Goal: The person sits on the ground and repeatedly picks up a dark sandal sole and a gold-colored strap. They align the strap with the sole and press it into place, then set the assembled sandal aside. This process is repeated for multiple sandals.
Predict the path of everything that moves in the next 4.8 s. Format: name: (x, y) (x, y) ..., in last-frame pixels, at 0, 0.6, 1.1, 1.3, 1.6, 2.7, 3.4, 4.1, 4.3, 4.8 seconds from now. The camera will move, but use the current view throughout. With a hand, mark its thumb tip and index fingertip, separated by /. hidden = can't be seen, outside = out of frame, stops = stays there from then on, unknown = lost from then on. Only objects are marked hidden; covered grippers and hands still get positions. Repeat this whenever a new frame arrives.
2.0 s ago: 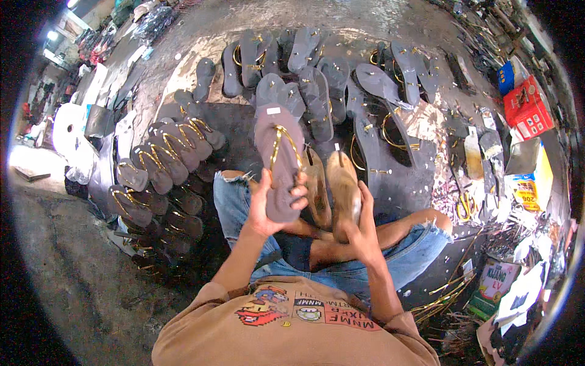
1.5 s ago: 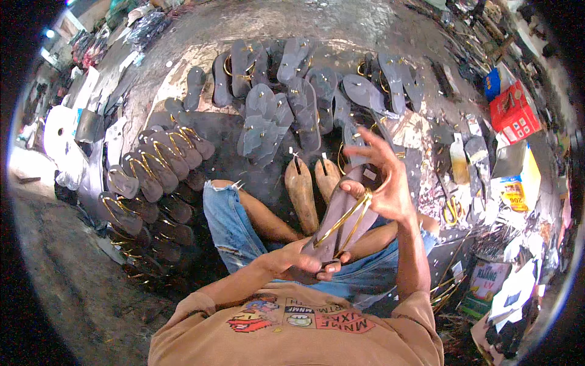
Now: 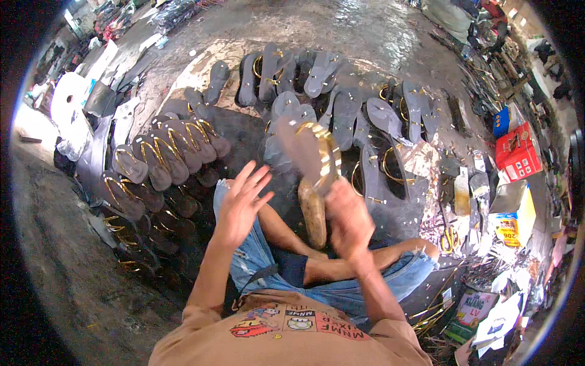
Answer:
wooden shoe last: (313, 212) (313, 212) (313, 212) (313, 212) (312, 197) (308, 208) (296, 263) (334, 215) (356, 226) (349, 221)
dark sandal with gold strap: (311, 154) (377, 237) (361, 235) (348, 252) (268, 185) (306, 192) (321, 245) (348, 207) (343, 216) (334, 205)
left hand: (238, 183)/(251, 169) (336, 246)/(351, 239) (320, 253)/(341, 236) (311, 261)/(326, 242) (254, 168)/(262, 137) (277, 180)/(287, 163) (269, 267)/(301, 265) (338, 239)/(320, 214) (313, 231)/(306, 243) (332, 267)/(337, 268)
right hand: (340, 207)/(332, 192) (354, 249)/(362, 224) (348, 249)/(361, 214) (333, 259)/(335, 240) (305, 221)/(328, 198) (310, 253)/(327, 217) (329, 286)/(318, 296) (310, 280)/(345, 236) (341, 282)/(342, 238) (326, 295)/(371, 228)

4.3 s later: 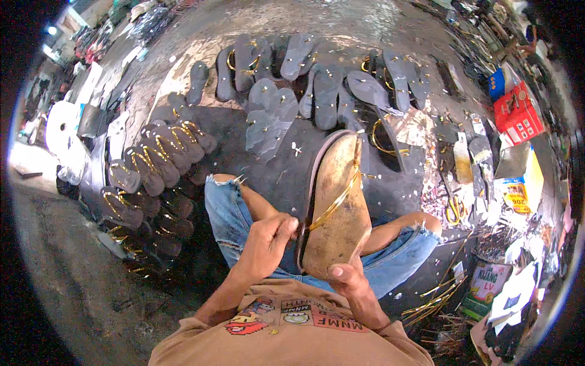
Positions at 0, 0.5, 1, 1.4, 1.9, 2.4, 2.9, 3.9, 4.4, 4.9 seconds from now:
wooden shoe last: (336, 210) (330, 205) (294, 182) (301, 175) stops
wooden shoe last: (330, 183) (330, 183) (330, 183) (330, 183) (330, 183) (330, 183) (330, 183) (330, 183) (339, 196) (285, 215)
dark sandal with gold strap: (315, 201) (308, 191) (297, 148) (255, 170) (268, 204) (118, 207) stops
dark sandal with gold strap: (326, 96) (326, 96) (326, 96) (326, 96) (326, 96) (327, 83) (300, 179) (315, 239) (250, 172) (254, 171)
left hand: (295, 220)/(292, 232) (327, 254)/(333, 255) (264, 194)/(276, 186) (255, 210)/(237, 180) (236, 234)/(232, 214) (113, 228)/(120, 221) (286, 184)/(279, 153) (295, 236)/(305, 214) (207, 145)/(207, 128) (232, 152)/(236, 133)
right hand: (329, 271)/(331, 223) (312, 285)/(355, 210) (289, 240)/(325, 191) (319, 185)/(328, 164) (302, 181)/(307, 169) (340, 114)/(338, 102) (329, 216)/(334, 203) (329, 241)/(335, 215) (353, 224)/(360, 200) (315, 257)/(326, 225)

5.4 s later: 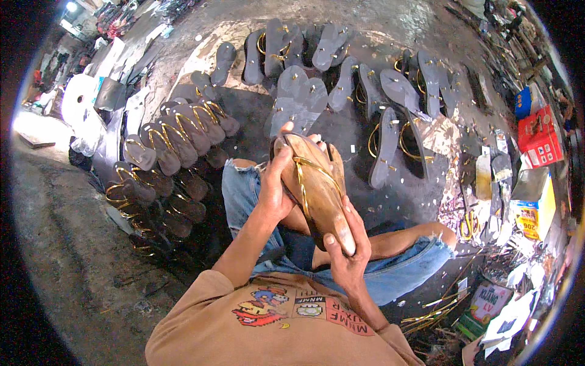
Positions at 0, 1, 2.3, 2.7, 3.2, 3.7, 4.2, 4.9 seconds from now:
wooden shoe last: (318, 194) (302, 248) (336, 191) (332, 193) (364, 187) stops
dark sandal with gold strap: (306, 178) (338, 220) (323, 167) (325, 149) (326, 183) (254, 153) (125, 189) (125, 189)
dark sandal with gold strap: (429, 84) (429, 84) (429, 84) (429, 84) (429, 84) (429, 84) (445, 89) (346, 243)
left hand: (283, 151)/(292, 131) (261, 276)/(318, 253) (329, 218)/(348, 217) (293, 173)/(326, 177) (290, 199)/(335, 209) (239, 206)/(236, 196) (144, 193)/(153, 179) (316, 245)/(340, 221)
right hand: (325, 238)/(341, 209) (329, 284)/(324, 286) (320, 270)/(368, 196) (322, 251)/(367, 198) (364, 189)/(392, 154) (398, 122)/(408, 105) (450, 111)/(451, 113) (351, 252)/(355, 229)

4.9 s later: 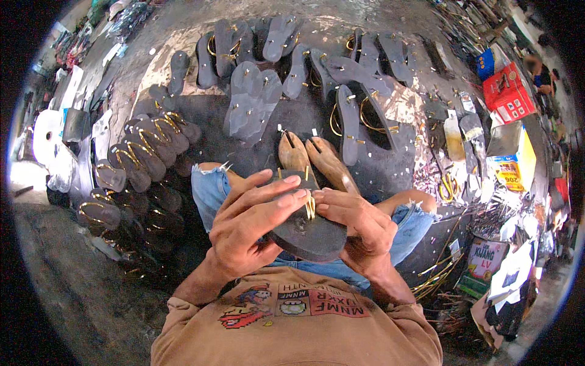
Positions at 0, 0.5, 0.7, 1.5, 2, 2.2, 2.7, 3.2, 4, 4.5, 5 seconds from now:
wooden shoe last: (293, 156) (293, 156) (294, 161) (272, 189) (261, 217) (265, 239) (308, 232) (327, 200) (286, 162) (303, 174) (303, 174)
dark sandal with gold strap: (307, 220) (297, 233) (235, 168) (253, 174) (275, 199) (287, 218) (323, 210) (301, 187) (285, 142) (247, 163) (113, 161)
left hand: (286, 231)/(301, 200) (287, 235)/(288, 218) (225, 166)/(233, 130) (231, 141)/(246, 121) (250, 217)/(275, 215) (251, 237)/(285, 234) (305, 269)/(290, 203) (287, 215)/(288, 215) (261, 193)/(267, 176) (246, 204)/(225, 174) (139, 207)/(125, 198)
right hand: (324, 232)/(321, 207) (309, 236)/(309, 214) (302, 192)/(316, 166) (296, 241)/(305, 194) (325, 223)/(309, 222) (312, 247)/(311, 266) (311, 244)/(307, 238) (330, 260)/(318, 216) (274, 229)/(314, 173) (312, 172)/(315, 154) (362, 113)/(364, 105)

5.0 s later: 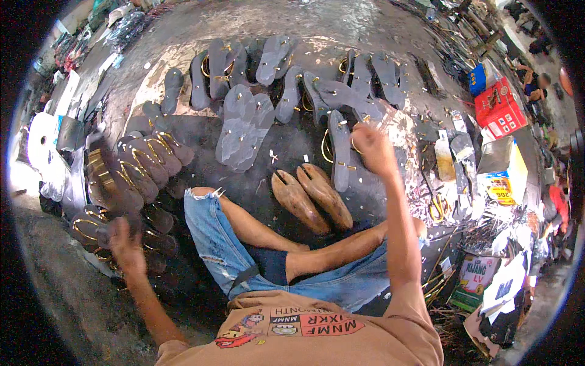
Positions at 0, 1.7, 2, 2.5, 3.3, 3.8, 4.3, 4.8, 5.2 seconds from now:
wooden shoe last: (324, 195) (324, 195) (324, 195) (317, 211) (276, 211) (264, 238) (261, 276) (291, 229) (325, 222)
dark sandal with gold strap: (110, 178) (113, 205) stops
dark sandal with gold strap: (347, 99) (311, 247) (263, 191) (228, 173) (263, 187) (284, 218) (289, 256) (301, 211) (305, 205)
left hand: (135, 226)/(121, 215) (298, 250)/(310, 243) (263, 200)/(262, 175) (185, 150)/(182, 133) (246, 158)/(253, 141) (250, 222)/(277, 221) (240, 269)/(279, 264) (296, 254)/(288, 215) (288, 232)/(288, 237)
right hand: (357, 141)/(359, 132) (320, 253)/(320, 231) (334, 220)/(343, 191) (344, 236)/(345, 215) (299, 244)/(306, 212) (317, 240)/(306, 237) (315, 288)/(319, 303) (306, 257)/(310, 241) (322, 279)/(317, 236)

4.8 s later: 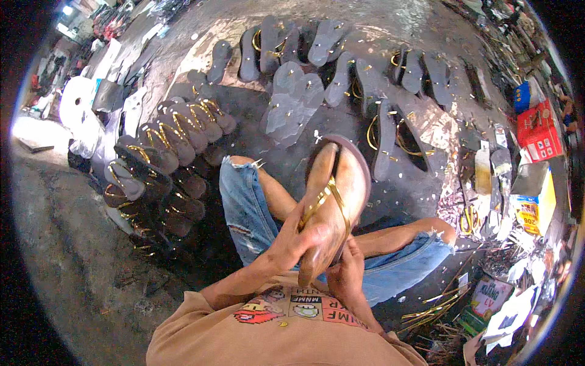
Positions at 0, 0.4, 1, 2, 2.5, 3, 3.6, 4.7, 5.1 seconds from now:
wooden shoe last: (333, 182) (333, 182) (333, 182) (333, 182) (333, 182) (333, 182) (333, 182) (330, 184) (316, 203)
wooden shoe last: (327, 209) (362, 206) (347, 187) (384, 186) (398, 185) stops
dark sandal with gold strap: (340, 192) (347, 186) (334, 163) (352, 220) (215, 113) (192, 108) (184, 125) stops
dark sandal with gold strap: (369, 84) (369, 84) (369, 84) (369, 84) (374, 78) (376, 92) (321, 197) (271, 161) (256, 136)
left hand: (330, 235)/(326, 195) (324, 211)/(322, 218) (324, 229)/(337, 205) (320, 244)/(354, 239) (214, 161)/(216, 153) (200, 111)/(199, 116) (313, 205)/(323, 183) (251, 132)/(270, 105) (235, 109)/(237, 90)
right hand: (335, 242)/(341, 227) (349, 265)/(350, 222) (333, 263)/(371, 190) (361, 190)/(382, 149) (352, 112)/(369, 96) (402, 104)/(395, 106) (346, 214)/(351, 192) (334, 215)/(349, 186) (346, 253)/(347, 209)

